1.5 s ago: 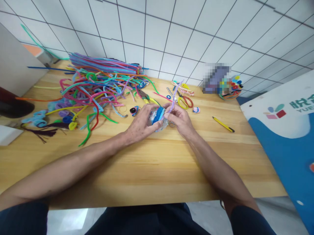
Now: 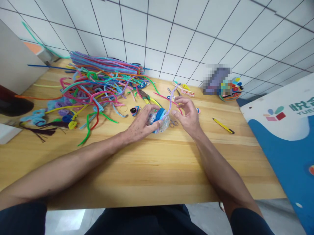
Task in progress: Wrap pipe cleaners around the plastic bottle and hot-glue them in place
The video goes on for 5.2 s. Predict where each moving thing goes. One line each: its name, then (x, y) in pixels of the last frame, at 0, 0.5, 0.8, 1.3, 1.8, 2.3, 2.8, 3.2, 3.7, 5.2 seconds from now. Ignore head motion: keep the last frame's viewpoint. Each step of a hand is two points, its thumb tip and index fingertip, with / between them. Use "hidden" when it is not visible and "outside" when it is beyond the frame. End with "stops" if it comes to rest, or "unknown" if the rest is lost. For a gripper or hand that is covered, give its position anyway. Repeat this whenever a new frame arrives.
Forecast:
lilac pipe cleaner: (170, 104) (170, 113) (169, 112) (168, 112) (175, 104) (177, 104) (177, 105) (177, 105) (178, 104) (175, 107)
right hand: (171, 112)/(174, 104) (169, 112)/(168, 113) (169, 113)/(165, 112) (170, 115)/(163, 119) (168, 112)/(168, 109) (164, 116)/(168, 115) stops

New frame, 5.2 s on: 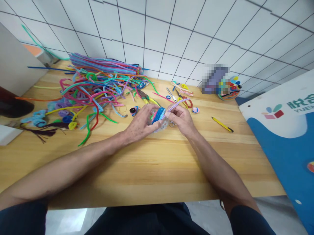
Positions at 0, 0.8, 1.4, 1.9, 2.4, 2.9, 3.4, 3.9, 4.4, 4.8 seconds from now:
right hand: (163, 114)/(167, 113) (166, 113)/(170, 111) (163, 114)/(163, 119) (165, 114)/(165, 114) stops

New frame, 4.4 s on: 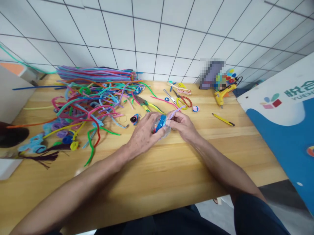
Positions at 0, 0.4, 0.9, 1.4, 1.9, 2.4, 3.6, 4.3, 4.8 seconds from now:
lilac pipe cleaner: (172, 116) (172, 116) (172, 117) (173, 119) (171, 121) (168, 122) stops

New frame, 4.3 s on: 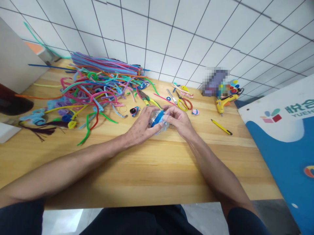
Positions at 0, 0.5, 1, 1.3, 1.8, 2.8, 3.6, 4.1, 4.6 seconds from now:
left hand: (162, 124)/(161, 112) (161, 123)/(158, 109) (161, 124)/(160, 109) (162, 126)/(161, 109) (161, 122)/(160, 111) (162, 123)/(160, 112) (158, 117)/(156, 109) stops
right hand: (162, 117)/(165, 117) (164, 113)/(167, 115) (163, 115)/(165, 117) (163, 116)/(168, 114) (162, 117)/(164, 113) (162, 117)/(165, 113) (161, 122)/(161, 116) (159, 124)/(159, 116) (158, 124)/(158, 115)

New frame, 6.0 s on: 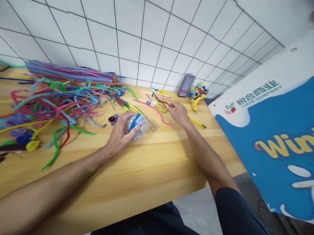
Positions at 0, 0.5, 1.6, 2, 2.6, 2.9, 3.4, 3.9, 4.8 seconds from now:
right hand: (168, 108)/(168, 107) (153, 100)/(153, 101) (153, 119)/(153, 119) (146, 128)/(142, 125) stops

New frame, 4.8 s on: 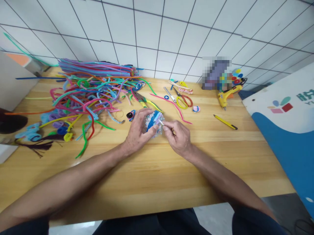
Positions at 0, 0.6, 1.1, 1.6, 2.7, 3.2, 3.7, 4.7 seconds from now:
small metal scissors: (165, 126) (166, 126) (166, 125) (166, 126) (167, 126) (167, 125) (168, 125) (171, 134)

